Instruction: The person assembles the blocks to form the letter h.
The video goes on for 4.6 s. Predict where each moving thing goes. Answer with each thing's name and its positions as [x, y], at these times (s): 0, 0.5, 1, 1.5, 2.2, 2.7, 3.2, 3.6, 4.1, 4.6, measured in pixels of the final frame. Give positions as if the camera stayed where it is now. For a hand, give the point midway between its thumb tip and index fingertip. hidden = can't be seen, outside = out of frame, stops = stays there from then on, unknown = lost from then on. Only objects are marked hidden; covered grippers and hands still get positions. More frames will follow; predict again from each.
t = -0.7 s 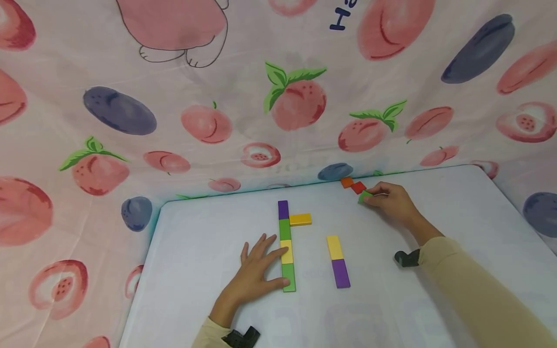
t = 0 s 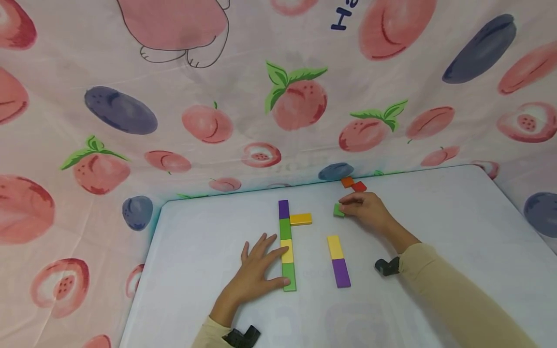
small green square block: [339, 210] [328, 213] [321, 216] stops
right hand: [340, 206] [329, 209] [323, 212] stops

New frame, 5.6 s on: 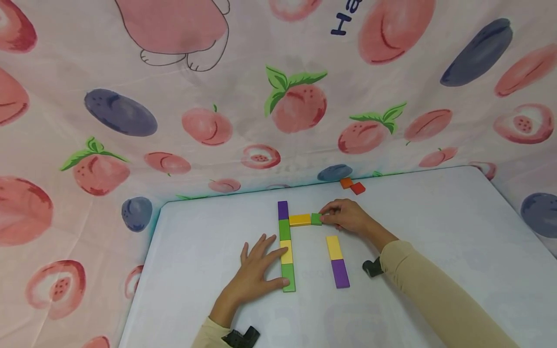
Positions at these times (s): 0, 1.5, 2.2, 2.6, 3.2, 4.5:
right hand: [321, 218] [321, 218] [332, 203] [350, 185] [357, 185] [356, 193]

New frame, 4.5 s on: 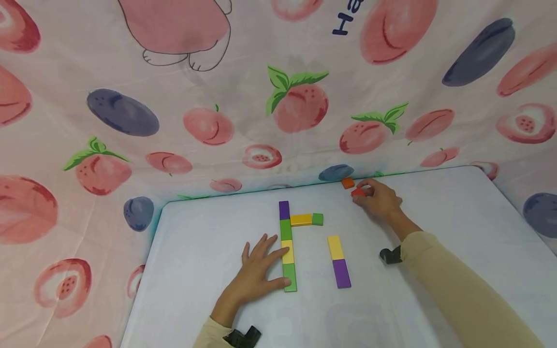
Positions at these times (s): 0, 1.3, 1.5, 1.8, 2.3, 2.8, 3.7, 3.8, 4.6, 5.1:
small red square block: [358, 193] [334, 220] [332, 223] stops
right hand: [357, 193] [336, 216] stops

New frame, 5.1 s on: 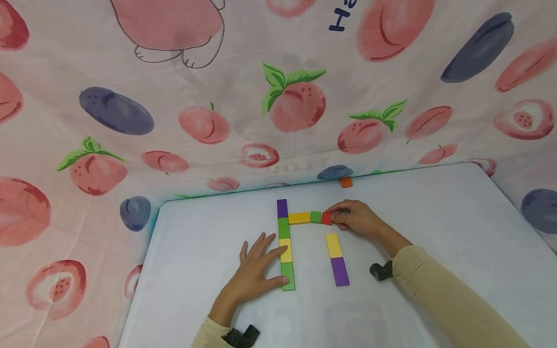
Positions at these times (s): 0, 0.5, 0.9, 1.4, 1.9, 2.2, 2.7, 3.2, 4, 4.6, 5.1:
small orange square block: [346, 182] [346, 182] [346, 182] [346, 182] [346, 182] [346, 182] [346, 182] [344, 182] [345, 182] [347, 186] [339, 200]
right hand: [330, 215] [331, 215] [331, 216] [331, 216] [331, 215] [331, 214] [338, 194] [350, 177] [349, 182] [350, 186] [340, 200]

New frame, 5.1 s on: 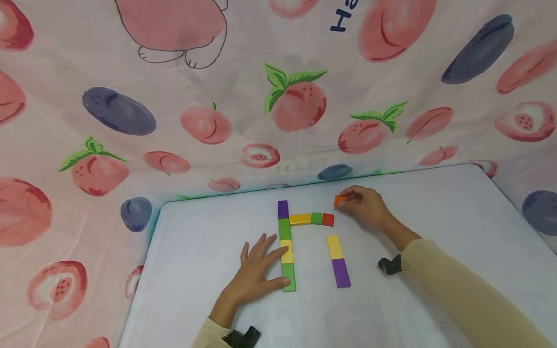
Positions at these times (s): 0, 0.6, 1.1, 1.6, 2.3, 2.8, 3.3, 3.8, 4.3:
small orange square block: [339, 201] [336, 220] [332, 228] stops
right hand: [341, 201] [338, 218] [335, 226] [335, 226] [335, 226] [337, 226] [336, 230] [335, 237] [337, 238]

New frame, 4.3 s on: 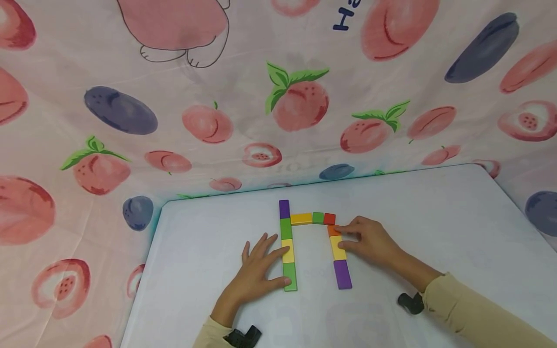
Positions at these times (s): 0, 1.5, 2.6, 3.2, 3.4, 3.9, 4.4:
right hand: [338, 237] [339, 236] [340, 256] stops

